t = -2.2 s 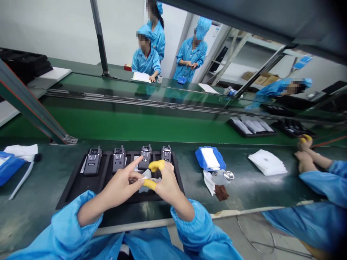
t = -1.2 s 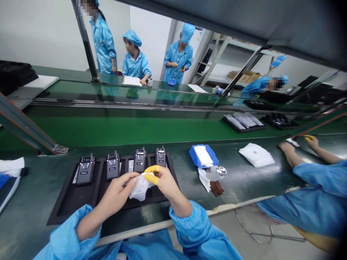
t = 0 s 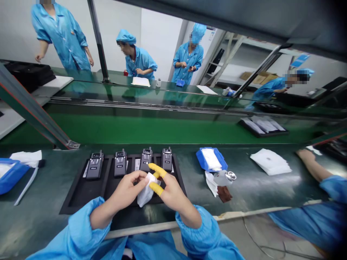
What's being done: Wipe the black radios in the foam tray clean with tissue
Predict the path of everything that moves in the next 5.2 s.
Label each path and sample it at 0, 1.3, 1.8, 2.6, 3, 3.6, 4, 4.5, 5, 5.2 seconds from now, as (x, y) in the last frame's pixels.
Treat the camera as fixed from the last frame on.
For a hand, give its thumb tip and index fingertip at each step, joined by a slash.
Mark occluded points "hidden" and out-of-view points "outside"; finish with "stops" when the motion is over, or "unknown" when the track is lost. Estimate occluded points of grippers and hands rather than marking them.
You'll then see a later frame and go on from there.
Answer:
white tissue: (146, 190) (148, 190) (153, 178) (154, 171) (156, 172) (155, 176) (153, 172) (167, 176) (150, 181) (154, 178)
right hand: (151, 184)/(149, 166) (149, 179)/(147, 173) (158, 170)/(160, 170) (158, 165)/(156, 165) (166, 157)/(165, 155) (166, 162)/(166, 161) (165, 164)/(168, 162) (166, 166)/(167, 165) (149, 173)/(151, 170) (155, 168)/(156, 166)

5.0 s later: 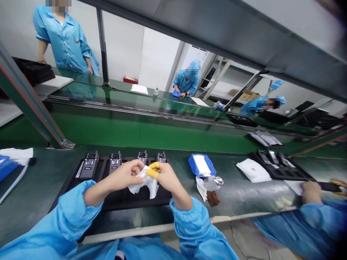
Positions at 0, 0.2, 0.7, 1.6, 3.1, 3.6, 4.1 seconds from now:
white tissue: (145, 181) (150, 178) (147, 171) (142, 175) (125, 199) (114, 180) (120, 188)
left hand: (145, 181)/(146, 173) (142, 177)/(139, 176) (135, 165)/(139, 162) (135, 168)/(139, 164) (119, 204)/(118, 189) (108, 176)/(106, 181) (121, 184)/(120, 189)
right hand: (145, 173)/(147, 171) (151, 168)/(152, 167) (151, 162)/(151, 152) (148, 163)/(151, 153) (136, 199)/(132, 185) (121, 175)/(122, 174) (122, 177)/(120, 175)

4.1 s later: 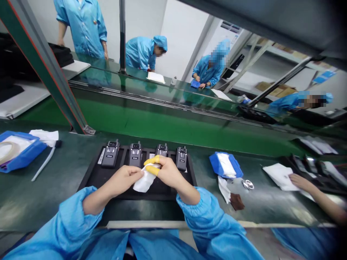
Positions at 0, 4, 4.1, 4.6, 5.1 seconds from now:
white tissue: (145, 179) hidden (176, 166) (122, 168) (120, 169)
black radio: (111, 155) (117, 172) (116, 174) stops
left hand: (147, 176)/(145, 181) (121, 177)/(122, 163) stops

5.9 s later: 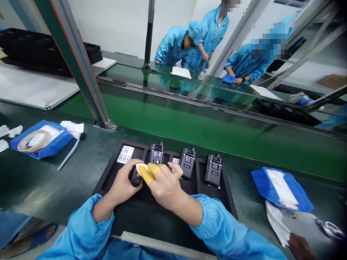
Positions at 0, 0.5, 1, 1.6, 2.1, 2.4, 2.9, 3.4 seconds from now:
white tissue: (140, 168) (190, 186) (196, 189) (194, 189) (196, 187) (181, 178) (165, 176) (163, 174)
black radio: (136, 176) (138, 177) (136, 145) (136, 150) stops
black radio: (156, 155) (156, 155) (156, 155) (159, 155) (159, 163) (161, 179) stops
left hand: (139, 180)/(142, 165) (139, 180)/(143, 165) (143, 144)/(130, 141) (166, 154)/(155, 137) (159, 172)/(162, 153) (158, 186)/(167, 169) stops
right hand: (153, 174)/(144, 171) (203, 197)/(194, 193) (206, 198)/(198, 193) (206, 198)/(196, 191) (206, 195)/(197, 186) (194, 187)/(183, 178) (182, 183)/(169, 179) (178, 183)/(169, 182)

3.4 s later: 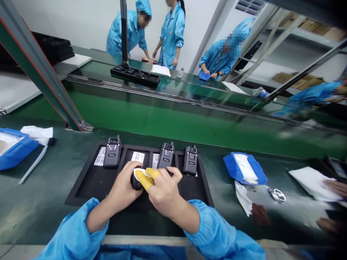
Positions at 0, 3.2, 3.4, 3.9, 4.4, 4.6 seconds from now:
white tissue: (138, 173) (189, 174) (190, 177) (174, 170) (179, 169) (173, 174)
black radio: (136, 180) (149, 148) stops
black radio: (166, 156) hidden (170, 170) (172, 177) (172, 178) (172, 180)
right hand: (153, 179)/(145, 179) (195, 179)/(189, 172) (200, 184)/(191, 176) (189, 179)/(177, 178) (191, 178)/(178, 175) (187, 181)/(175, 177)

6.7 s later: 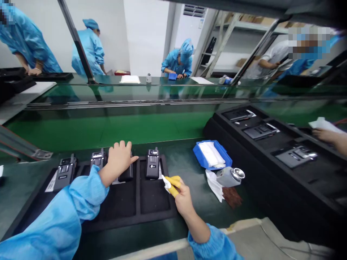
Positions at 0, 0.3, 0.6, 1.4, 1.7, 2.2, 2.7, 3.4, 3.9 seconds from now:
white tissue: (166, 183) (168, 182) (169, 178) (153, 177) (153, 177) (149, 181) (154, 176) (163, 179) (145, 183)
black radio: (152, 164) (156, 162) (150, 164) (145, 187) (145, 189) (144, 190) (146, 188) (145, 188) (143, 191)
left hand: (140, 157)/(133, 145) (162, 163)/(153, 143) (152, 172)/(148, 148) (141, 196)/(149, 175) stops
right hand: (167, 185)/(164, 180) (168, 183)/(165, 178) (170, 180)/(167, 175) (164, 183)/(155, 183) (162, 183)/(151, 181) (162, 183)/(151, 181) (164, 183)/(156, 183) (175, 188)/(167, 189) (157, 188)/(143, 184)

